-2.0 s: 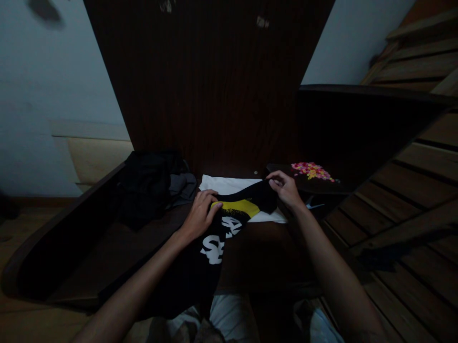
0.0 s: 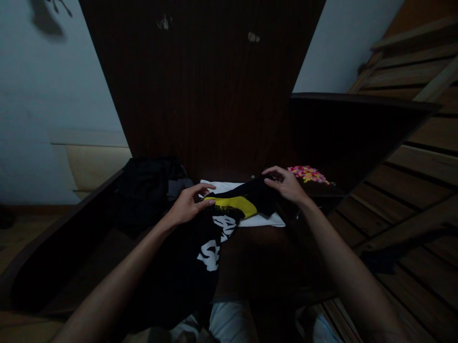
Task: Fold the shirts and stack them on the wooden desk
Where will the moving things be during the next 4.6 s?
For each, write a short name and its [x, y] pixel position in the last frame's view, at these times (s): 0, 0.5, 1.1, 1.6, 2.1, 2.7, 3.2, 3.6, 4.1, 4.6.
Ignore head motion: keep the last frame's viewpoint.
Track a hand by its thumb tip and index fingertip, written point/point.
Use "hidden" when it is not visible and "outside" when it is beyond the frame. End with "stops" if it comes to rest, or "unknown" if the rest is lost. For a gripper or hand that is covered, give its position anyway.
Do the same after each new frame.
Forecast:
left hand: [215, 201]/[216, 192] [216, 200]/[214, 196] [215, 206]/[213, 205] [215, 203]/[212, 205] [213, 205]/[211, 206] [213, 203]/[212, 204] [213, 202]/[209, 211] [222, 203]/[219, 203] [228, 202]/[220, 203] [226, 204]/[221, 200]
right hand: [263, 180]/[263, 176] [245, 183]/[245, 181] [230, 201]/[226, 201] [229, 196]/[230, 200] [226, 193]/[228, 197] [239, 194]/[239, 191] [240, 188]/[241, 188] [237, 193]/[240, 193] stops

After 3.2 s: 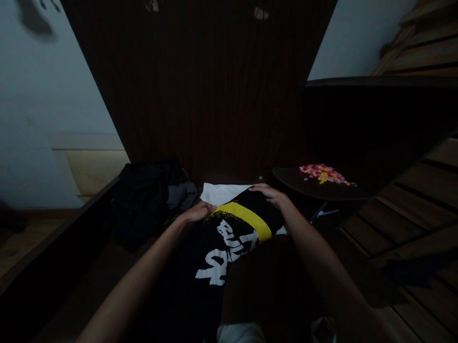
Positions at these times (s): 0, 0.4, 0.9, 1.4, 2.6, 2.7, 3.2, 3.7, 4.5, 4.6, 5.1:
black T-shirt with yellow and white print: [212, 260] [211, 260] [211, 259] [212, 260] [212, 258] [212, 258] [212, 256] [212, 246] [210, 254] stops
left hand: [218, 209]/[214, 218] [228, 209]/[224, 210] [234, 208]/[225, 209] [232, 211]/[227, 205] [221, 216]/[213, 215] [221, 216]/[209, 214] [215, 203]/[206, 210] [219, 200]/[209, 204] [212, 243]/[200, 241] [208, 243]/[198, 244] [204, 241]/[196, 247]
right hand: [247, 191]/[248, 191] [243, 197]/[247, 196] [244, 194]/[247, 196] [244, 195]/[247, 197] [258, 210]/[265, 208] [262, 213]/[264, 209] [261, 195]/[264, 193] [257, 188]/[256, 184] [209, 211]/[201, 211] [210, 210]/[204, 210] [211, 208]/[206, 205]

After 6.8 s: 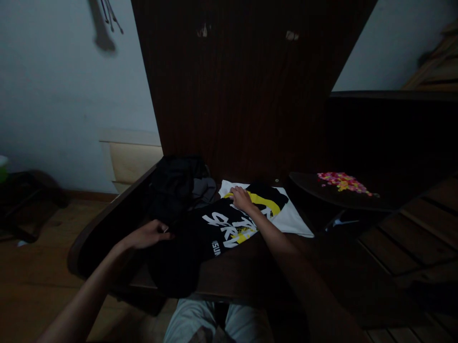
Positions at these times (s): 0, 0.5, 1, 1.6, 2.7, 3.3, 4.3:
left hand: [175, 235]/[166, 240] [159, 217]/[156, 209] [160, 224]/[154, 221] [158, 225]/[160, 225] [161, 242]/[149, 226] [149, 254]/[155, 224] [150, 227]/[149, 203]
right hand: [231, 197]/[230, 195] [232, 197]/[230, 195] [255, 186]/[256, 186] [260, 187]/[266, 188] [280, 206]/[281, 204] [282, 210]/[282, 207] [283, 202]/[284, 201]

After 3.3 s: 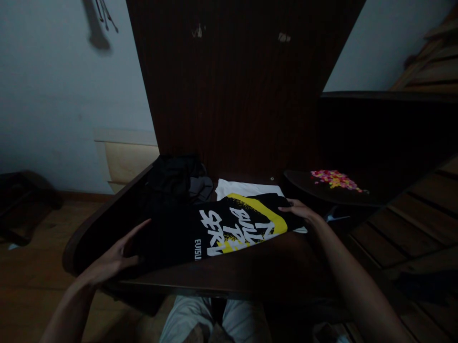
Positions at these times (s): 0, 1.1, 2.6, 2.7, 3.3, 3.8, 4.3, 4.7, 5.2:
left hand: [146, 251]/[152, 222] [147, 225]/[146, 201] [143, 241]/[139, 226] [139, 243]/[137, 228] [198, 226]/[196, 212] [197, 239]/[198, 221] [198, 252]/[200, 232] [186, 265]/[194, 255] [172, 234]/[172, 235]
right hand: [277, 207]/[277, 204] [278, 199]/[279, 198] [290, 227]/[285, 208] [291, 228]/[287, 211] [259, 215]/[258, 206] [272, 215]/[274, 206] stops

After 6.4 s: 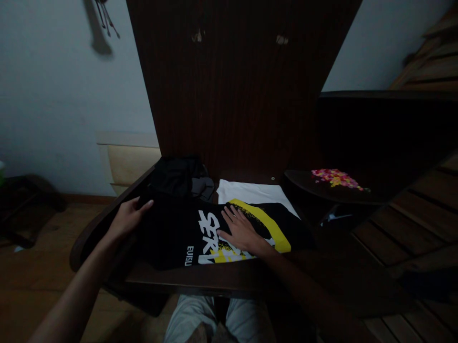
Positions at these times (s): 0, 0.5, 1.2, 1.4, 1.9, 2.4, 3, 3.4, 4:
black T-shirt with yellow and white print: [215, 233] [216, 234] [239, 232] [243, 230] [249, 230] stops
left hand: [157, 200]/[153, 200] [161, 211]/[154, 216] [217, 228]/[221, 209] [238, 241]/[241, 216] [238, 231]/[240, 224] [220, 208]/[222, 210] [220, 208]/[219, 208] [218, 210]/[218, 211] [221, 202]/[222, 208]
right hand: [217, 232]/[221, 212] [219, 220]/[222, 207] [211, 203]/[211, 208] [225, 202]/[227, 205] [261, 204]/[262, 204] [260, 207]/[258, 201] [269, 202]/[268, 204] [271, 215]/[271, 216] [262, 203]/[264, 206]

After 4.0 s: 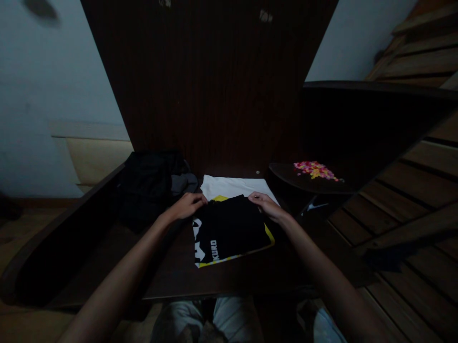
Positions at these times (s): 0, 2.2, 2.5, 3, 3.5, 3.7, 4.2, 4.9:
black T-shirt with yellow and white print: [234, 229] [234, 228] [234, 228] [234, 228] [238, 229] [238, 228] [240, 224] [244, 227]
left hand: [204, 201]/[206, 207] [213, 209]/[202, 211] [215, 203]/[212, 193] [230, 193]/[226, 195] [219, 195]/[219, 189] [231, 240]/[229, 224] [208, 255]/[221, 236] [201, 259]/[222, 239]
right hand: [246, 199]/[249, 202] [254, 194]/[255, 195] [254, 193]/[255, 194] [254, 207]/[250, 202] [256, 202]/[255, 199] [256, 209]/[257, 203] [265, 204]/[266, 196] [263, 205]/[269, 199]

